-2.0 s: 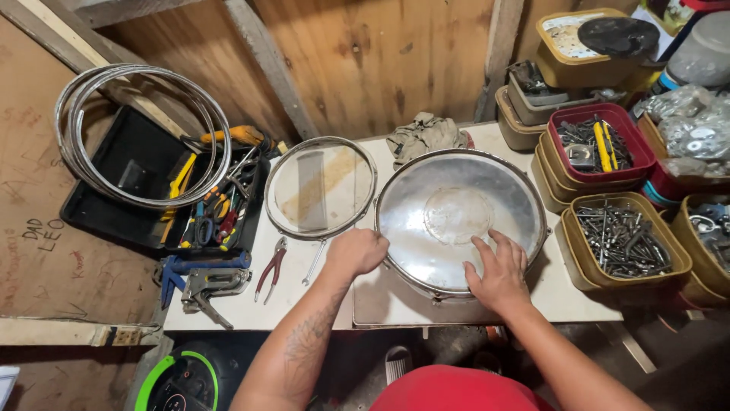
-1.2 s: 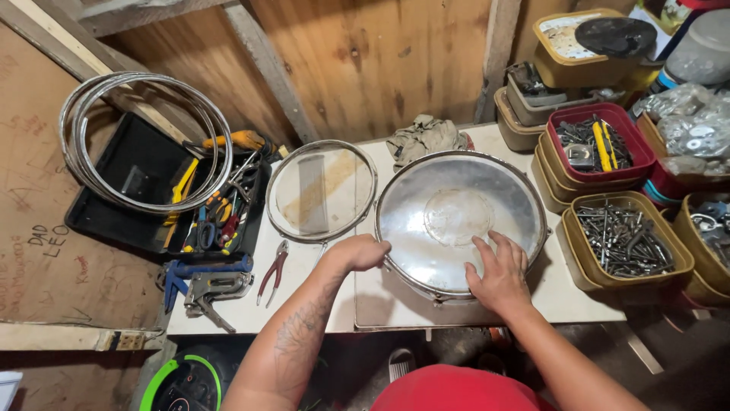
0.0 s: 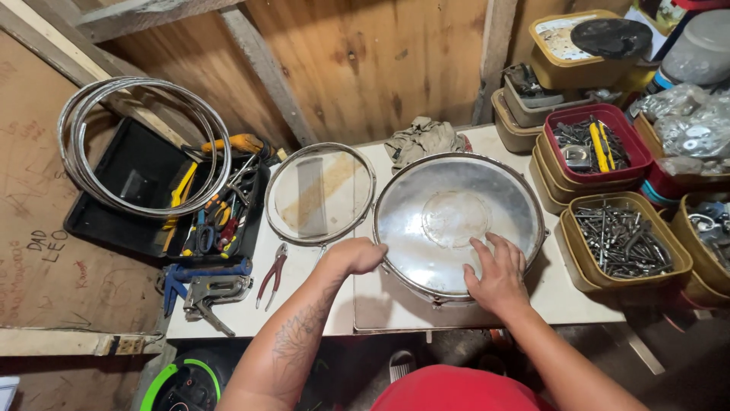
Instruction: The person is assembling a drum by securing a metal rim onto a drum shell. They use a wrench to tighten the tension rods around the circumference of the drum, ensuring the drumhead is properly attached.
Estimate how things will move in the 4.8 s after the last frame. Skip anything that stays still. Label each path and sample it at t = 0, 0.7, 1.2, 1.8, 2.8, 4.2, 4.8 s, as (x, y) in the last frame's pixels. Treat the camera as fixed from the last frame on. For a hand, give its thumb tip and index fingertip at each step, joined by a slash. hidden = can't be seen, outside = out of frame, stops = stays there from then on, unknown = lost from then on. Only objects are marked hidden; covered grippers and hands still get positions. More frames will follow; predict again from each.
small metal drum key wrench: hidden hidden hidden hidden hidden (381, 282) (381, 264)
left hand: (386, 248)/(373, 259) (389, 243)/(374, 257) (395, 243)/(377, 255) (397, 243)/(382, 266) (392, 235)/(373, 251) (383, 289)/(385, 284) (382, 267)/(385, 260)
right hand: (467, 268)/(473, 241) (467, 267)/(474, 240) (468, 267)/(474, 240) (468, 267)/(474, 240) (468, 267)/(473, 239) (411, 262)/(414, 253) (383, 220)/(385, 222)

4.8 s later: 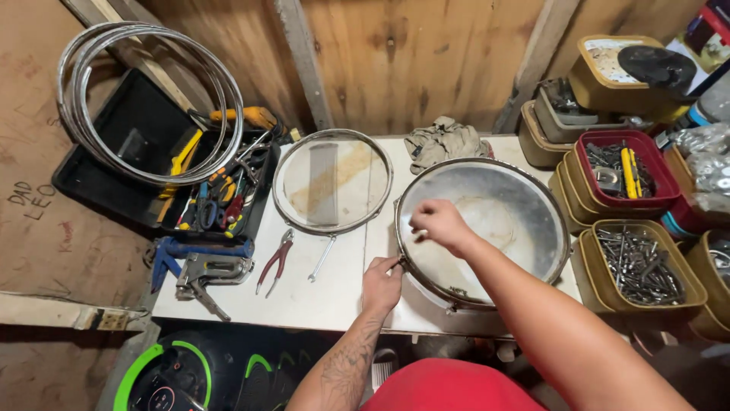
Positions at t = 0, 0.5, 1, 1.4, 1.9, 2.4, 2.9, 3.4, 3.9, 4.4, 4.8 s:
metal snare drum with rim and clear head: (481, 234) (482, 231) (483, 229) (487, 231) (496, 229) (478, 232) (474, 242) (473, 241) (465, 241) stops
metal tension rod: (404, 261) (401, 258) (403, 253) (448, 257) hidden hidden hidden hidden hidden hidden hidden
left hand: (399, 266)/(402, 260) (400, 264)/(400, 257) (404, 266)/(405, 258) (400, 251)/(400, 249) (619, 258)/(627, 229) (409, 227)/(403, 217) (446, 296)/(443, 279) (432, 289)/(429, 282) (380, 274)/(389, 273) (381, 273)/(382, 276) (394, 273)/(381, 271)
right hand: (411, 220)/(413, 222) (400, 258)/(398, 255) (402, 253)/(401, 248) (439, 260)/(440, 254) (531, 324)/(544, 345) (504, 289)/(523, 294) (530, 255)/(492, 262) (460, 281)/(461, 265) (466, 285)/(474, 266) stops

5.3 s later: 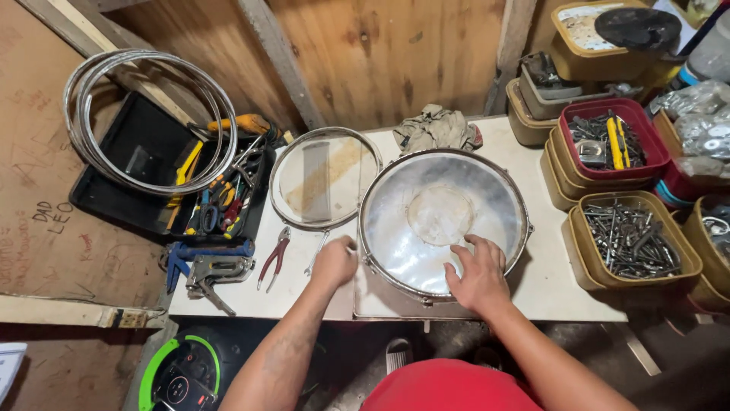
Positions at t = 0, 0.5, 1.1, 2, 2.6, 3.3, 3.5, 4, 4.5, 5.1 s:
metal snare drum with rim and clear head: (443, 225) (447, 222) (453, 220) stops
small metal drum key wrench: (352, 250) (366, 242) (382, 259) (382, 260) (382, 261) (381, 258) (380, 257) (382, 257) (387, 261) (380, 259)
left hand: (356, 254)/(355, 250) (372, 247)/(371, 239) (379, 265)/(387, 255) (397, 268)/(397, 268) (380, 259)/(376, 259) (388, 270)/(390, 271) (373, 260)/(370, 260) (380, 259)/(385, 252) (384, 261)/(390, 261) (374, 261)/(369, 264)
right hand: (447, 266)/(454, 247) (406, 296)/(413, 279) (422, 292)/(433, 269) stops

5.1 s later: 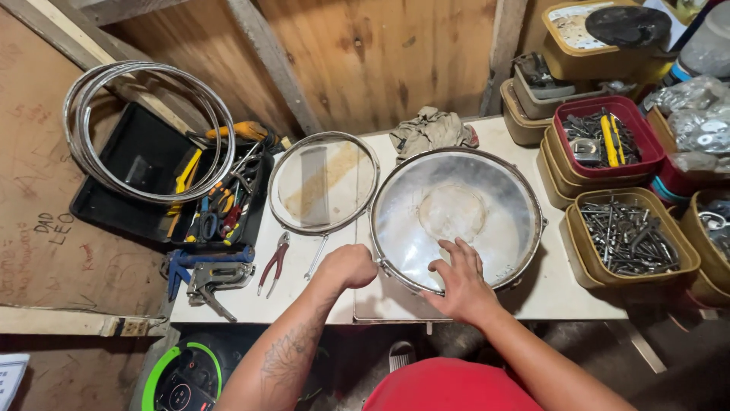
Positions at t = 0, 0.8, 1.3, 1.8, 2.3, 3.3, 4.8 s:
left hand: (373, 267)/(368, 270) (371, 279)/(375, 268) (368, 271)/(371, 258) (367, 275)/(372, 263) (386, 271)/(391, 271) (389, 270)/(385, 265) (387, 272)/(388, 264)
right hand: (423, 294)/(433, 270) (379, 270)/(380, 265) (398, 262)/(394, 269) (381, 261)/(380, 261) (377, 262)/(375, 258) (377, 270)/(383, 259) (382, 268)/(380, 259)

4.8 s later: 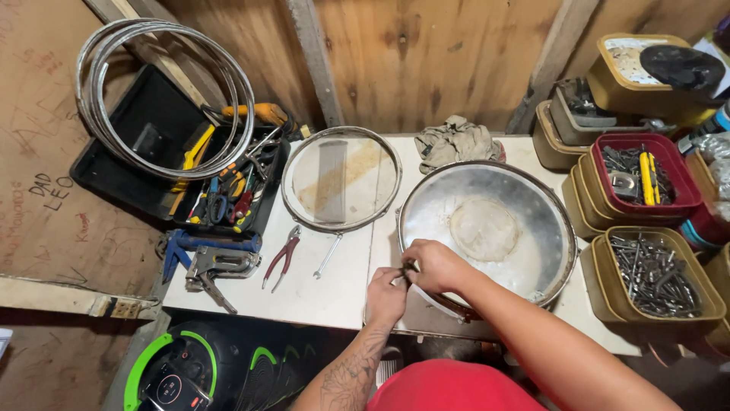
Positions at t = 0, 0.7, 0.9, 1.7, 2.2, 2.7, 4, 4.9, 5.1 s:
metal tension rod: (407, 272) (407, 272) (407, 269) (462, 240) (693, 292) hidden hidden hidden hidden
left hand: (404, 278)/(406, 270) (404, 280)/(405, 270) (404, 279)/(406, 269) (396, 282)/(392, 267) (434, 294)/(420, 284) (533, 333)/(523, 308) (424, 279)/(429, 280) (430, 268)/(409, 272) (435, 281)/(411, 276)
right hand: (405, 274)/(404, 266) (405, 271)/(404, 272) (408, 269)/(405, 266) (463, 244)/(458, 235) (679, 289)/(700, 284) (559, 313)/(534, 300) (452, 308)/(467, 270) stops

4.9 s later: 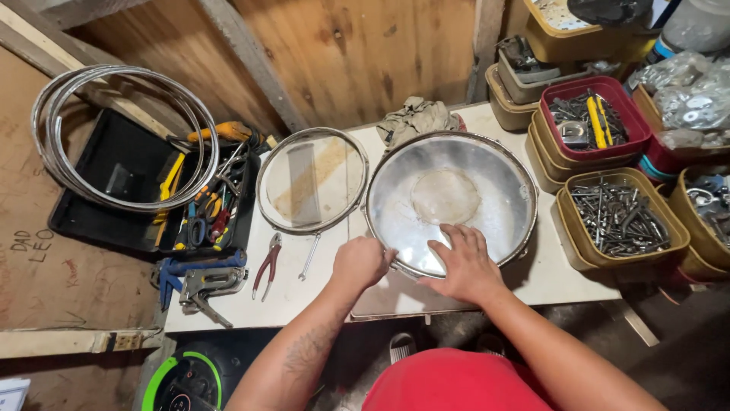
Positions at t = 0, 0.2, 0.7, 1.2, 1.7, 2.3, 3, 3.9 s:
left hand: (393, 252)/(376, 260) (397, 265)/(378, 263) (382, 259)/(376, 254) (384, 265)/(381, 262) (385, 261)/(390, 255) (378, 264)/(378, 262) (386, 269)/(391, 260) (383, 272)/(381, 255)
right hand: (420, 283)/(431, 243) (420, 283)/(431, 243) (420, 283)/(431, 243) (419, 283)/(430, 243) (420, 282)/(430, 243) (419, 283)/(430, 243) (420, 282)/(427, 242) (379, 254)/(388, 258)

